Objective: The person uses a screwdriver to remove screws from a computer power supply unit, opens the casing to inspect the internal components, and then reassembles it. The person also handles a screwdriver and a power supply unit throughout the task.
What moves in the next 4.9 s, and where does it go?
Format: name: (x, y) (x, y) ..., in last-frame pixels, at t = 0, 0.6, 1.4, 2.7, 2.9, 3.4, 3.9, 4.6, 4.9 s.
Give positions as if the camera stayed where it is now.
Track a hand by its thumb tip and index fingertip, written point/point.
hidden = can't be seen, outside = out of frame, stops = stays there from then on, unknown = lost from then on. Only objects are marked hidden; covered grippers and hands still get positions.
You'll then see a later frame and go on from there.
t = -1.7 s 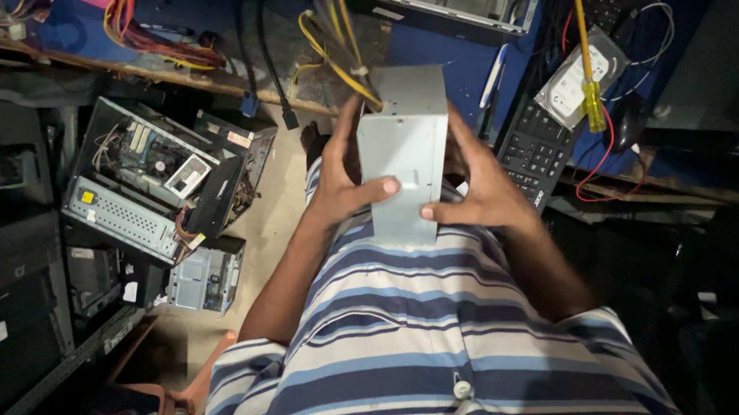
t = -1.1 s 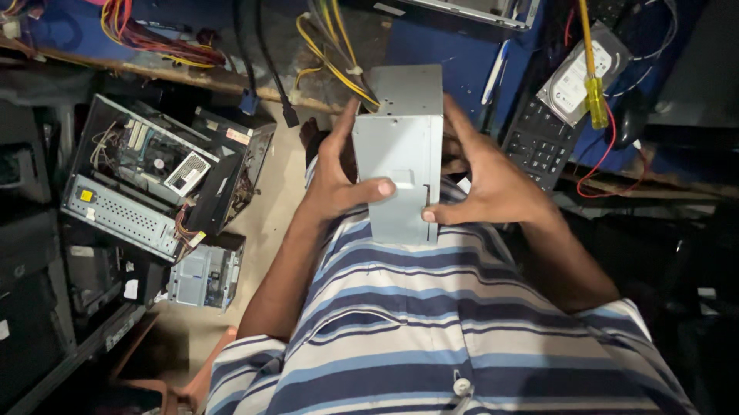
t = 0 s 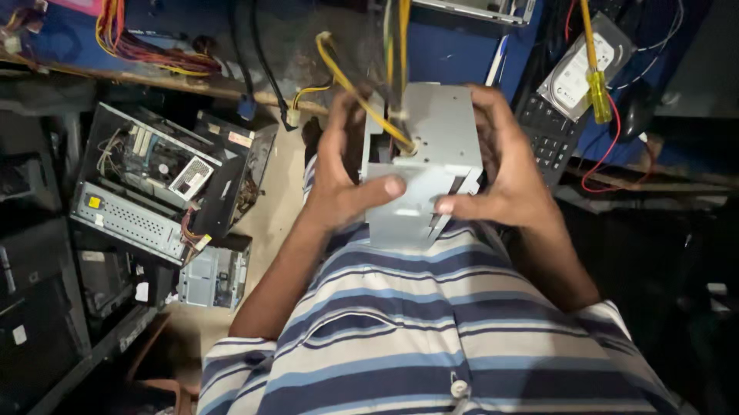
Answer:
grey power supply cover with fan: (406, 190) (380, 158) (337, 159) (329, 189) (329, 189) (326, 189) (329, 168) (328, 150) (334, 145)
power supply base with circuit board and wires: (441, 136) (453, 170) (467, 155) (452, 179) (455, 177) (449, 160) (409, 114) (391, 96) (382, 96)
left hand: (403, 188)/(374, 94) (411, 92)/(389, 41) (302, 80)/(336, 81) (314, 124)/(331, 135) (313, 127)/(330, 137) (311, 121)/(338, 132) (307, 111)/(331, 117) (300, 107)/(321, 110) (302, 105)/(319, 102)
right hand: (442, 204)/(461, 93) (488, 140)/(462, 107) (512, 78)/(422, 90) (488, 95)/(412, 103) (486, 95)/(405, 107) (479, 82)/(415, 99) (406, 66)/(396, 74) (376, 72)/(382, 45) (372, 65)/(374, 48)

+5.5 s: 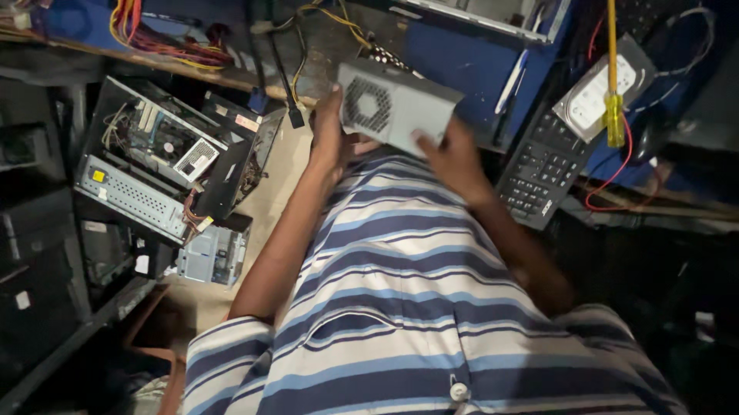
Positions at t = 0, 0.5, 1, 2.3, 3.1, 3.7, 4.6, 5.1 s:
grey power supply cover with fan: (396, 110) (418, 96) (411, 92) (506, 129) (469, 113) (468, 110) (469, 110) (463, 106)
yellow screwdriver: (613, 78) (613, 78) (613, 78) (634, 152) (600, 91) (593, 89) (585, 83) (552, 82)
left hand: (337, 89)/(349, 93) (367, 107)/(355, 82) (363, 101)/(349, 80) (501, 112)/(547, 95) (507, 94)/(513, 89) (508, 92)/(516, 83) (501, 91)/(505, 84) (501, 90)/(494, 82)
right hand: (412, 137)/(419, 114) (441, 128)/(442, 107) (483, 119)/(485, 124) (716, 186)/outside (656, 115)/(672, 104) (639, 117)/(658, 102) (628, 87)/(630, 86) (644, 53)/(615, 95)

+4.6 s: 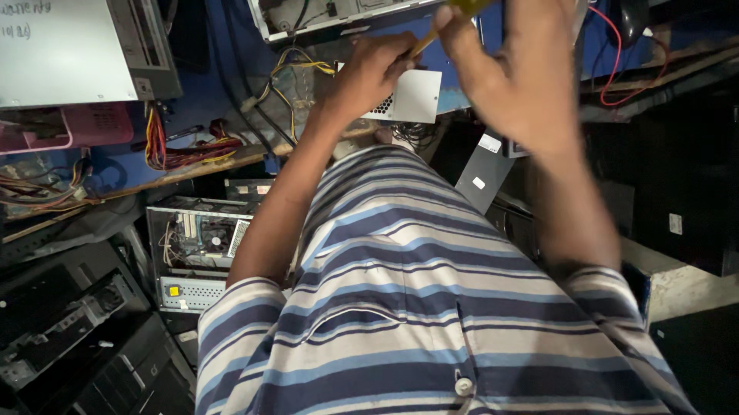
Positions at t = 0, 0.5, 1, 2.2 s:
yellow screwdriver: (439, 28) (416, 41) hidden (425, 14)
left hand: (412, 64)/(412, 55) (414, 63)/(405, 59) (417, 53)/(404, 50) (408, 62)/(407, 35)
right hand: (454, 16)/(463, 12) outside/(471, 23) unknown

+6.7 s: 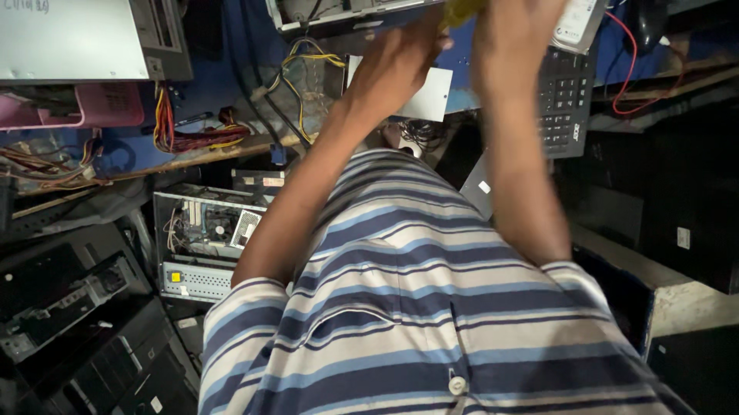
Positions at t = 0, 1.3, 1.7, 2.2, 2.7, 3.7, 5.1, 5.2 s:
grey power supply cover with fan: (404, 92) (396, 102) (406, 101) (394, 107) (399, 97) (382, 107) (394, 101) (394, 105)
yellow screwdriver: (457, 14) outside outside (437, 30) (390, 3) outside outside (445, 2)
left hand: (443, 48)/(441, 16) (410, 63)/(416, 55) (418, 58)/(423, 51) (411, 79)/(404, 66) (395, 47)/(395, 27) (390, 60)/(399, 41) (417, 62)/(405, 42) (415, 66)/(409, 42)
right hand: outside/(485, 15) outside outside (415, 48)/(428, 45) (375, 12)/(387, 17) outside (395, 10)/outside (405, 15)/outside

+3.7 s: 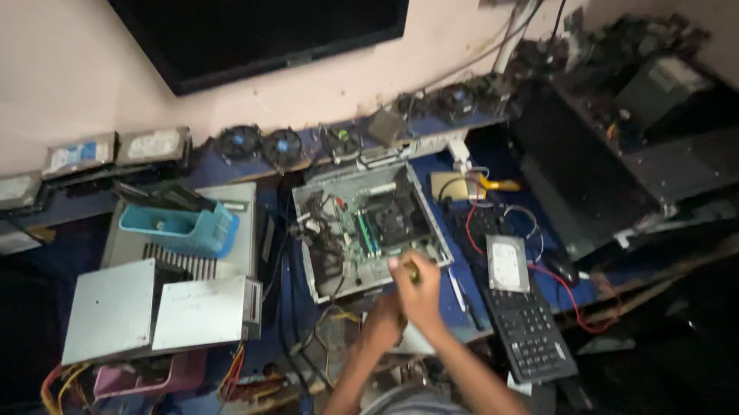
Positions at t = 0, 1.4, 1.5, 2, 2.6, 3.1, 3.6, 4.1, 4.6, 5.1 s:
left hand: (405, 308)/(409, 297) (422, 307)/(412, 297) (421, 309)/(414, 296) (418, 309)/(413, 303) (419, 305)/(416, 296) (416, 305)/(408, 305) (414, 302)/(411, 297) (413, 306)/(415, 298) (417, 301)/(409, 292) (407, 322)/(407, 310)
right hand: (389, 262)/(394, 263) (402, 284)/(424, 260) (407, 285)/(428, 262) (411, 288)/(423, 268) (415, 286)/(421, 272) (406, 265)/(407, 271) (404, 272)/(410, 268) (408, 273)/(413, 277) (419, 270)/(421, 250) (415, 274)/(419, 257)

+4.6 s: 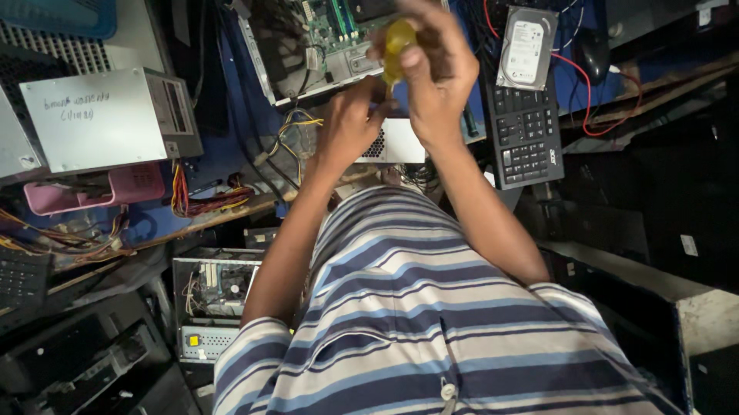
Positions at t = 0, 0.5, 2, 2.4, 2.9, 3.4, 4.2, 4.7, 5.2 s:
yellow screwdriver: (397, 55) (402, 63) (399, 65) (423, 63) (518, 109) (498, 140) (475, 174) (455, 164) (507, 137)
left hand: (395, 103)/(386, 91) (381, 128)/(382, 114) (374, 122)/(382, 113) (376, 122)/(380, 117) (381, 123)/(380, 113) (410, 134)/(406, 129) (406, 177)/(406, 169) (376, 175)/(375, 167) (335, 163)/(336, 157)
right hand: (404, 51)/(409, 13) (398, 59)/(405, 28) (403, 9)/(401, 12) (470, 15)/(445, 17) (608, 35)/(570, 50) (467, 117)/(467, 110) (457, 148)/(454, 144) (459, 116)/(456, 109) (563, 77)/(555, 112)

